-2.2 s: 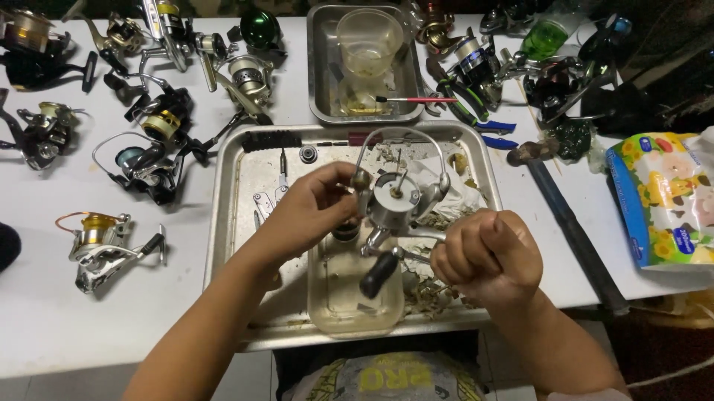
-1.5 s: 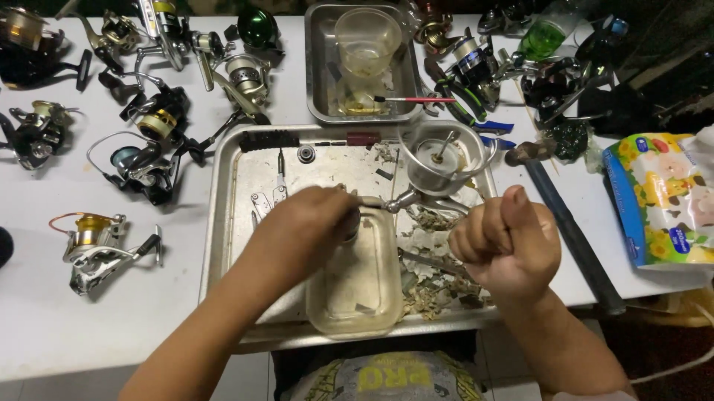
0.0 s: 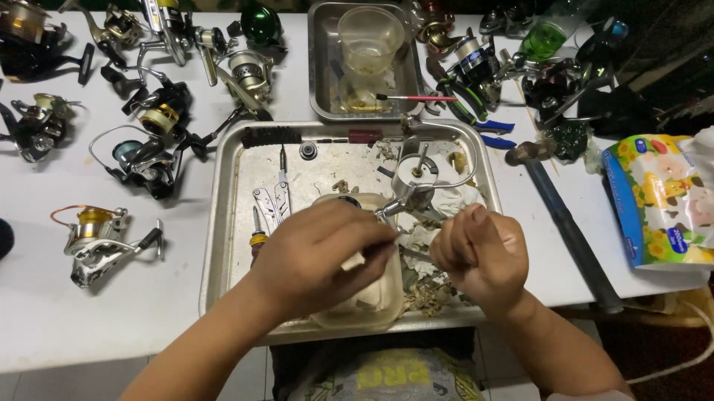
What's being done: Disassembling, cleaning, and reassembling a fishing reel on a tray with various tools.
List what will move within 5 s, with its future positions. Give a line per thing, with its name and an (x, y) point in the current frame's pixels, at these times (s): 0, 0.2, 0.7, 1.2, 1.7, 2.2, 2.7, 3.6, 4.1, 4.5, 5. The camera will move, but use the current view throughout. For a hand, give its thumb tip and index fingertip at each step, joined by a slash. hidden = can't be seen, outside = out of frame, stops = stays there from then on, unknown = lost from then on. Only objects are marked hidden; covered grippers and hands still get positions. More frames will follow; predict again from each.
silver spinning reel body: (417, 184) (416, 183) (421, 181) (416, 165) (414, 177) (414, 182) (401, 188) (290, 139) (255, 123) (269, 139) (311, 164)
metal ring wrench: (417, 255) (417, 255) (417, 255) (417, 255) (417, 255) (417, 255) (417, 255) (417, 255) (413, 254) (413, 249) (372, 165)
left hand: (396, 250)/(393, 238) (362, 199)/(369, 176) (404, 222)/(393, 202) (393, 209)/(384, 193) (392, 215)/(379, 200) (394, 213)/(384, 197) (394, 220)/(374, 139) (319, 165)/(294, 121) (279, 138)/(272, 104) (306, 160)/(291, 117) (335, 190)/(326, 140)
right hand: (474, 215)/(469, 260) (474, 214)/(466, 264) (504, 205)/(496, 271) (458, 234)/(469, 226) (432, 237)/(425, 163) (442, 253)/(427, 171) (455, 218)/(422, 145) (441, 134)/(443, 120) (430, 264)/(426, 252) (438, 270)/(428, 248) (431, 191)/(411, 163)

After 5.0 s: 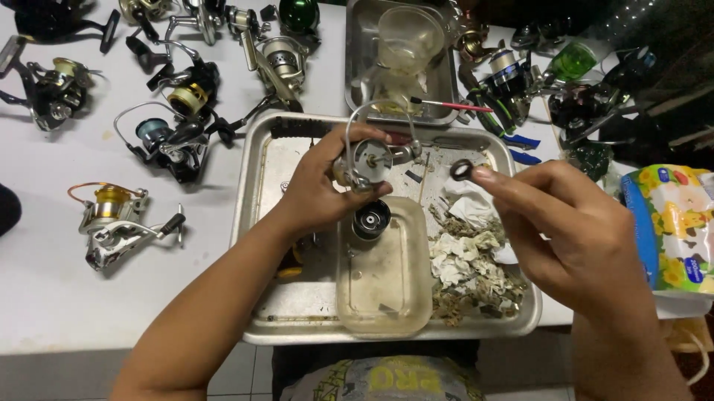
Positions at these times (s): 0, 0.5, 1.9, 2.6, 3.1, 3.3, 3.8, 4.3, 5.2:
silver spinning reel body: (367, 163) (375, 174) (375, 193) (378, 201) (377, 199) (378, 197) (378, 198) (374, 182) (370, 176)
metal ring wrench: (475, 175) (401, 176) (429, 207) (424, 211) (421, 209) (422, 209) (421, 209) (415, 200) (389, 199)
left hand: (390, 192)/(385, 139) (396, 209)/(393, 150) (396, 206)/(399, 169) (397, 208)/(401, 175) (396, 207)/(400, 173) (396, 207)/(402, 172) (395, 206)/(399, 173) (391, 192)/(395, 157) (390, 182)/(382, 142)
right hand: (497, 203)/(484, 173) (430, 209)/(402, 175) (429, 201)/(422, 194) (421, 205)/(422, 201) (425, 209)/(427, 208) (426, 211)/(428, 212) (422, 216)/(430, 214) (426, 219)/(417, 196) (391, 231)/(382, 197)

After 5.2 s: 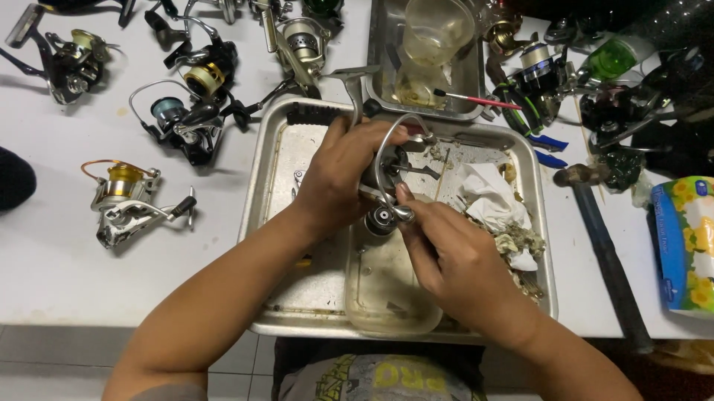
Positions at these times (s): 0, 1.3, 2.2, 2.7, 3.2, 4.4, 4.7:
silver spinning reel body: (385, 170) (387, 181) (388, 184) (388, 183) (389, 186) (390, 186) (388, 181)
metal ring wrench: (404, 196) (411, 197) (411, 201) (410, 199) (410, 198) (412, 198) (431, 196)
left hand: (405, 178)/(400, 135) (409, 192)/(408, 155) (409, 191)/(411, 156) (408, 192)/(409, 155) (409, 192)/(411, 157) (411, 202)/(417, 163) (411, 197)/(411, 151)
right hand: (403, 229)/(396, 193) (414, 225)/(410, 204) (411, 235)/(409, 205) (410, 236)/(409, 210) (416, 238)/(406, 202) (419, 227)/(413, 205) (436, 231)/(436, 206)

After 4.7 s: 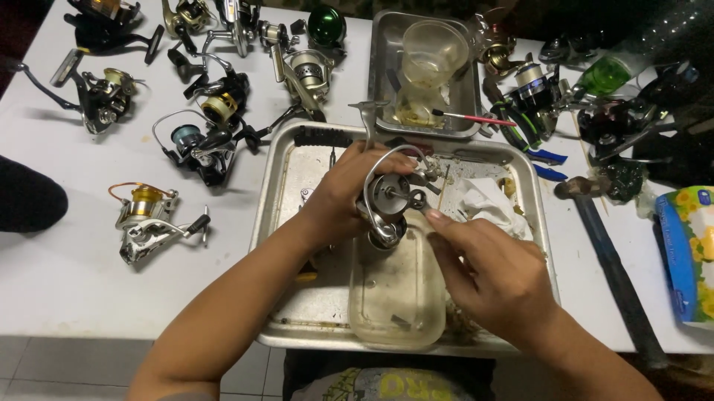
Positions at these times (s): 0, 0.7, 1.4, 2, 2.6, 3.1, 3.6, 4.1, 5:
silver spinning reel body: (387, 195) (388, 199) (382, 151) (355, 139) (356, 141) (361, 149) (377, 172) (379, 180) (383, 185)
metal ring wrench: (426, 208) (479, 232) (468, 223) (468, 230) (468, 238) stops
black and silver reel spool: (385, 235) (385, 235) (385, 235) (382, 221) (391, 224) (407, 229) stops
tiny screw: hidden hidden (361, 270) (361, 270) (361, 270) (388, 242) (427, 203) (390, 174) hidden
left hand: (409, 210)/(408, 167) (412, 212)/(411, 177) (409, 171)/(404, 133) (382, 150)/(368, 123) (381, 153)/(369, 123) (386, 167)/(378, 130) (393, 190)/(398, 153) (396, 181)/(400, 156) (393, 170)/(403, 160)
right hand: (432, 241)/(430, 217) (478, 246)/(480, 224) (466, 230)/(459, 212) (401, 244)/(401, 228) (371, 261)/(370, 257) (368, 269)/(368, 267) (426, 201)/(432, 202) (390, 173)/(399, 167) (392, 178)/(400, 177)

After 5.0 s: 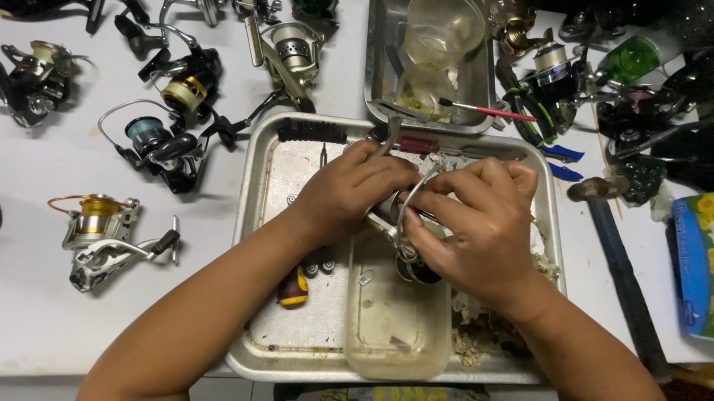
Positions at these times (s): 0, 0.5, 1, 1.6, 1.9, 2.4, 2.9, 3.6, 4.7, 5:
silver spinning reel body: (390, 207) (391, 208) (389, 206) (389, 207) (390, 208) (391, 208) (390, 195) (382, 178) (392, 208) (392, 200)
tiny screw: hidden hidden hidden hidden hidden hidden (445, 180) (461, 150) (447, 162) (408, 208)
left hand: (402, 189)/(414, 177) (400, 185)/(417, 177) (401, 188)/(415, 173) (406, 192)/(415, 175) (404, 193)/(417, 174) (398, 183)/(416, 175) (406, 210)/(412, 170) (405, 193)/(399, 157) (414, 227)/(425, 178) (412, 220)/(414, 170)
right hand: (403, 203)/(413, 203) (404, 202)/(416, 208) (400, 198)/(415, 203) (404, 195)/(417, 208) (403, 198)/(415, 210) (404, 206)/(409, 200) (468, 177)/(466, 176) (461, 159)/(467, 143) (451, 177)/(460, 157) (411, 212)/(417, 201)

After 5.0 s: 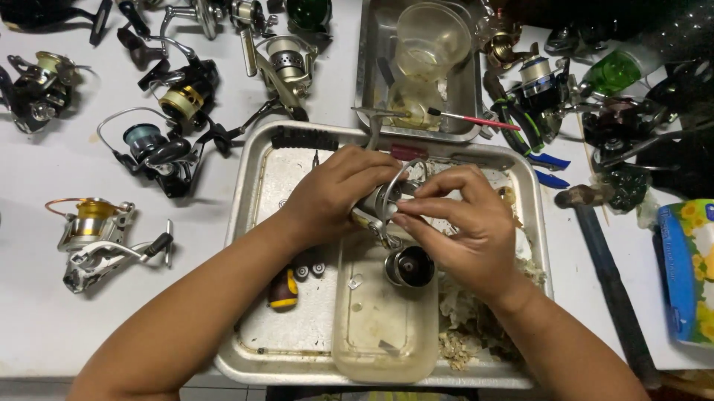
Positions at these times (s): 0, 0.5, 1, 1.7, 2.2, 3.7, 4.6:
left hand: (399, 222)/(401, 174) (404, 216)/(404, 178) (401, 201)/(408, 177) (405, 205)/(407, 175) (388, 199)/(399, 182) (391, 216)/(400, 203) (392, 211)/(389, 204)

